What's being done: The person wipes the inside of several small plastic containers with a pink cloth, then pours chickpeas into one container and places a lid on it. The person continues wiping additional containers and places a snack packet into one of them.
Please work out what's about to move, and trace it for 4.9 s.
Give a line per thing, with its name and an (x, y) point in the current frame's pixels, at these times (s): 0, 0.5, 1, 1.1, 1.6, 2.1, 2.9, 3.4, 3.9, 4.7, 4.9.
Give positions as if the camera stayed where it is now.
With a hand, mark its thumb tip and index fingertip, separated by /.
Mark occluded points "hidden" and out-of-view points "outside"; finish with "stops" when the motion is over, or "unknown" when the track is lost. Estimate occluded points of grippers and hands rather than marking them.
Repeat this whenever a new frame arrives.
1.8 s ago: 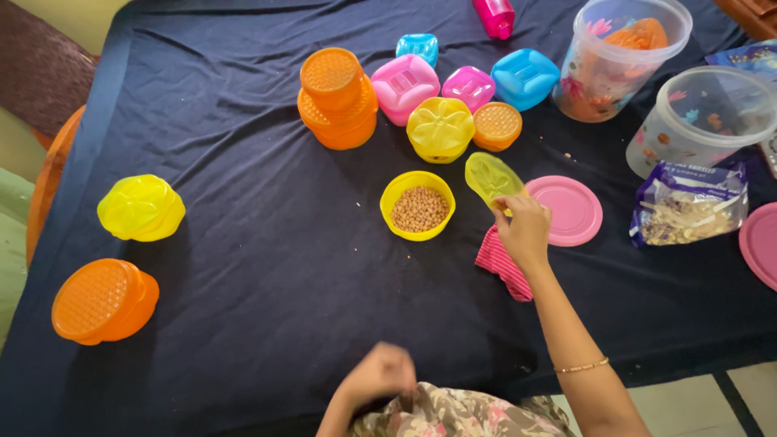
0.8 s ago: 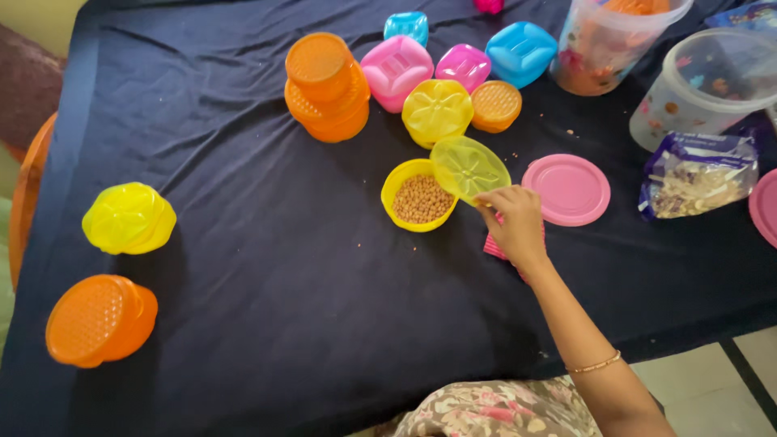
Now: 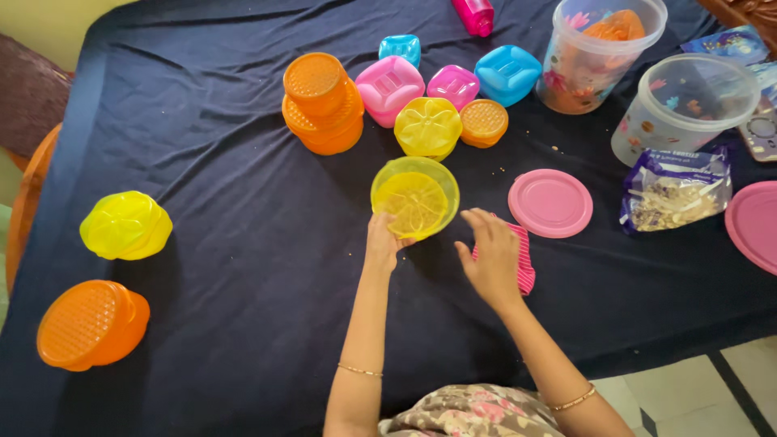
small translucent yellow flower lid: (415, 197) (416, 221) (427, 232) (416, 231) (414, 224) (420, 223) (424, 228) (436, 240) (402, 221) (407, 224) (420, 229)
pink striped cloth: (518, 259) (475, 232) (399, 235) (409, 224) (408, 275) (440, 271) (460, 283) (450, 267) (422, 296) (455, 262) (385, 284)
left hand: (391, 214)/(397, 203) (395, 237)/(394, 218) (386, 231)/(395, 216) (379, 232)/(389, 219) (373, 232)/(388, 218) (385, 232)/(395, 216) (391, 238)/(403, 223) (401, 239)/(414, 228) (364, 232)/(379, 218) (375, 234)/(374, 220) (382, 235)/(385, 221)
right hand: (459, 250)/(464, 223) (471, 239)/(474, 215) (415, 237)/(401, 209) (419, 232)/(407, 202) (415, 266)/(406, 239) (440, 246)/(435, 218) (440, 252)/(454, 213) (448, 235)/(437, 207) (409, 282)/(403, 252) (454, 229)/(452, 212) (406, 255)/(394, 230)

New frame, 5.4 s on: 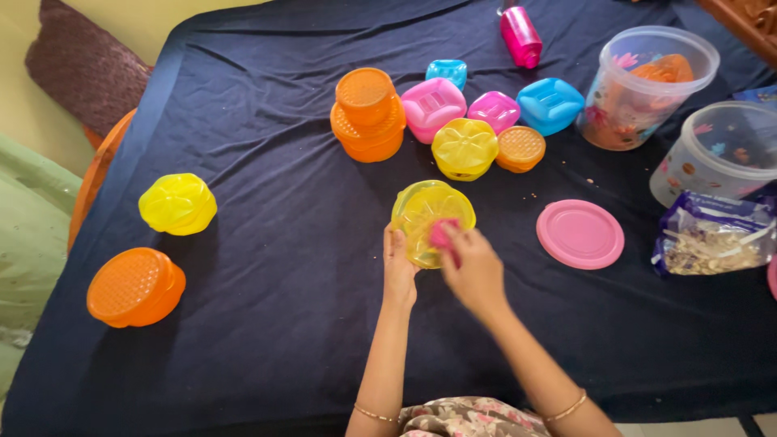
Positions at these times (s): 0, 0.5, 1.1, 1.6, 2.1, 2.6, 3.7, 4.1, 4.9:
small translucent yellow flower lid: (433, 226) (442, 230) (430, 227) (449, 241) (431, 227) (450, 241) (437, 239) (433, 234) (447, 226)
pink striped cloth: (444, 235) (462, 218) (421, 250) (457, 206) (420, 250) (455, 206) (461, 215) (405, 247) (461, 248)
left hand: (398, 231)/(407, 221) (406, 232)/(416, 221) (389, 234)/(399, 221) (405, 238)/(418, 226) (392, 236)/(399, 224) (409, 237)/(420, 227) (397, 239)/(408, 228) (392, 240)/(403, 229) (407, 244)/(427, 235)
right hand: (442, 250)/(444, 225) (462, 230)/(462, 212) (427, 270)/(422, 244) (454, 219)/(457, 198) (428, 267)/(419, 241) (454, 220)/(456, 198) (458, 229)/(459, 206) (413, 267)/(404, 238) (448, 261)/(449, 235)

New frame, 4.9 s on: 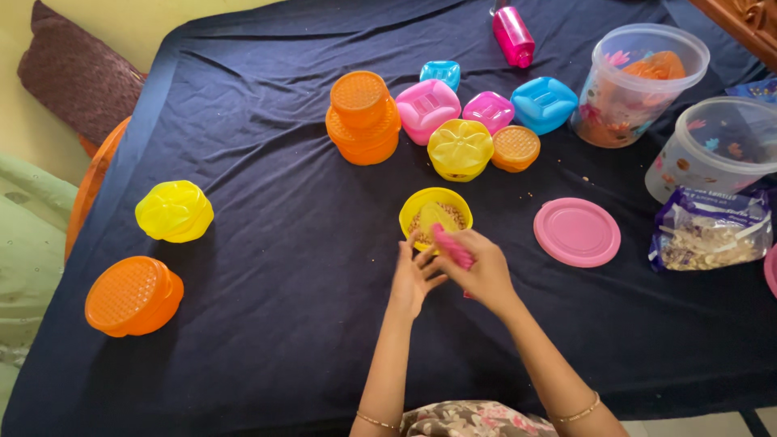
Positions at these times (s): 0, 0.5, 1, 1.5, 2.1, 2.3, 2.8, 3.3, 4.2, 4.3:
small translucent yellow flower lid: (439, 227) (445, 255) (422, 241) (430, 246) (423, 243) (412, 244) (424, 237) (449, 250) (437, 217) (441, 224)
pink striped cloth: (453, 249) (419, 233) (430, 257) (447, 223) (416, 274) (430, 277) (471, 283) (431, 247) (590, 263) (590, 263)
left hand: (400, 245)/(420, 236) (393, 244)/(419, 236) (377, 238)/(401, 224) (386, 243)/(410, 231) (377, 244)/(402, 228) (361, 244)/(391, 228) (385, 247)/(393, 237) (422, 253)/(419, 239) (407, 224)/(399, 216) (410, 222)/(400, 215)
right hand: (440, 262)/(441, 236) (429, 247)/(418, 226) (431, 271)/(436, 244) (450, 239)/(447, 213) (417, 305)/(418, 267) (435, 288)/(432, 269) (459, 255)/(453, 253) (435, 261)/(431, 240) (452, 247)/(461, 215) (437, 238)/(440, 208)

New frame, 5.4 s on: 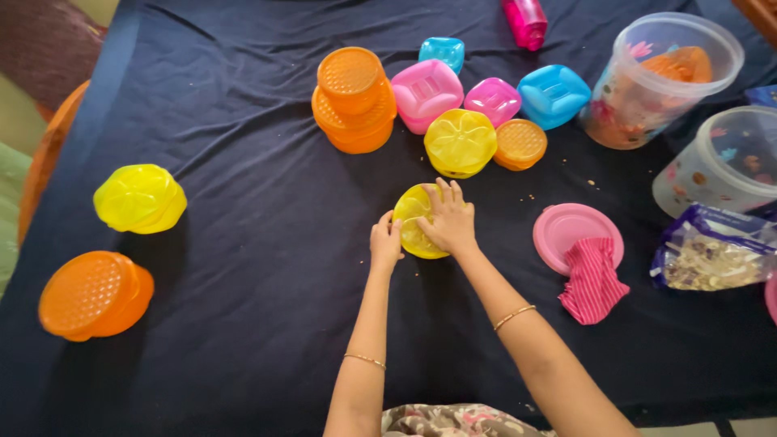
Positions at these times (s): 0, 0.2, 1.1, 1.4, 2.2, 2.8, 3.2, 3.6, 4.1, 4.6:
small translucent yellow flower lid: (427, 221) (426, 227) (429, 245) (429, 247) (428, 248) (427, 251) (426, 252) (424, 253) (415, 233) (403, 187)
yellow container with chickpeas: (427, 223) (427, 223) (428, 247) (429, 249) (428, 250) (427, 252) (426, 253) (424, 254) (415, 234) (404, 191)
left hand: (399, 221)/(393, 212) (399, 232)/(394, 223) (411, 207)/(399, 223) (409, 208)/(401, 225) (404, 212)/(398, 228) (433, 253)/(406, 224) (417, 246)/(403, 222) (419, 252)/(399, 225) (423, 258)/(384, 218) (404, 211)/(381, 184)
right hand: (419, 220)/(426, 186) (417, 229)/(422, 194) (440, 216)/(457, 217) (440, 214)/(456, 224) (437, 214)/(452, 226) (437, 215)/(453, 223) (415, 279)/(425, 237) (428, 297)/(423, 249) (415, 272)/(413, 228) (403, 219)/(400, 179)

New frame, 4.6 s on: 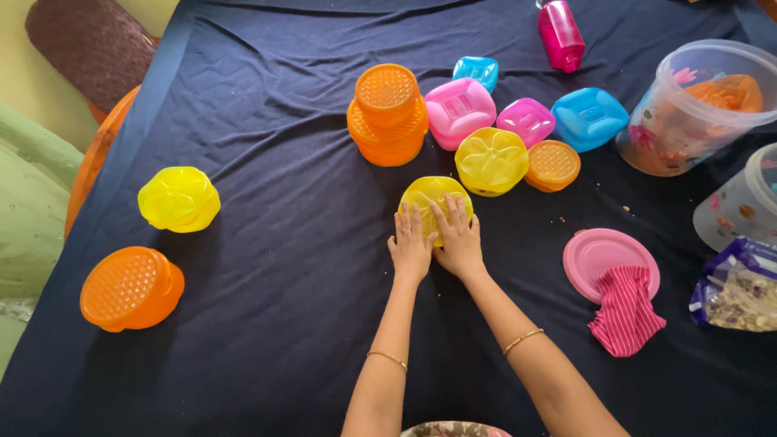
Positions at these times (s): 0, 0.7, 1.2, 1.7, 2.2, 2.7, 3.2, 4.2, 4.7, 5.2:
small translucent yellow flower lid: (436, 211) (426, 193) (427, 179) (435, 173) stops
yellow container with chickpeas: (436, 215) (428, 197) (430, 184) stops
pink striped cloth: (625, 310) (625, 310) (625, 310) (625, 310) (625, 310) (625, 310) (625, 310) (638, 308) (517, 275) (446, 265)
empty yellow container: (182, 203) (182, 203) (182, 203) (185, 213) (205, 205) (408, 264) (439, 277) (449, 268) (464, 270) (461, 284)
translucent yellow-green flower lid: (175, 197) (175, 197) (175, 197) (180, 207) (202, 198) (406, 258) (442, 279) (339, 312) stops
left hand: (435, 235)/(414, 207) (426, 222)/(407, 190) (250, 217)/(237, 230) (172, 221)/(190, 233) (206, 207)/(209, 214) (371, 261)/(376, 261) (408, 297)/(408, 290) (422, 286)/(390, 278) (438, 276)/(424, 253) (439, 257)/(445, 249)
right hand: (435, 244)/(434, 204) (426, 223)/(424, 184) (419, 215)/(424, 170) (419, 208)/(424, 164) (421, 206)/(427, 162) (432, 217)/(455, 185) (494, 292)/(499, 274) (637, 324)/(679, 312) (534, 304)/(543, 271) (444, 298)/(440, 282)

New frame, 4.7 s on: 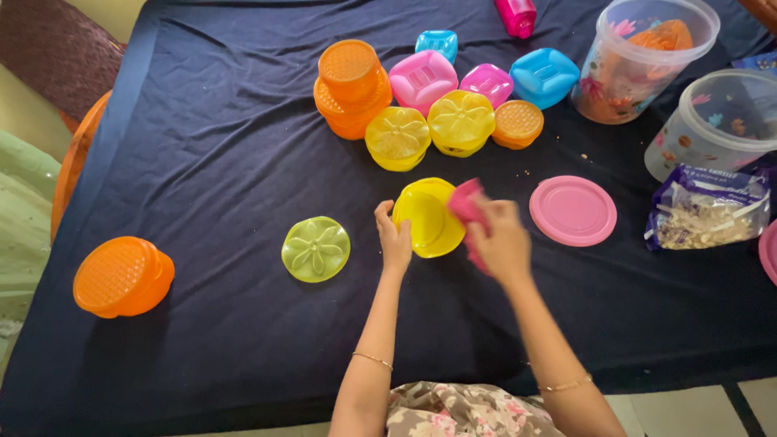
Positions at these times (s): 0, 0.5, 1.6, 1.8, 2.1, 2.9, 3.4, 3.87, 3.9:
pink striped cloth: (470, 212) (415, 219) (401, 264) (396, 221) (391, 230) (406, 223) (402, 232) (458, 248) (462, 249)
empty yellow container: (429, 217) (423, 225) (405, 231) (405, 232) (413, 230) (419, 229) (421, 222) stops
left hand: (404, 221)/(389, 202) (400, 200)/(406, 195) (364, 218)/(377, 209) (365, 220)/(376, 210) (377, 218)/(384, 206) (394, 209)/(400, 199) (388, 203)/(397, 195) stops
right hand: (476, 224)/(480, 196) (411, 241)/(406, 227) (392, 258)/(397, 252) (395, 229)/(399, 211) (394, 249)/(384, 239) (404, 227)/(404, 212) (400, 246)/(395, 236) (424, 241)/(430, 240) (430, 235)/(434, 233)

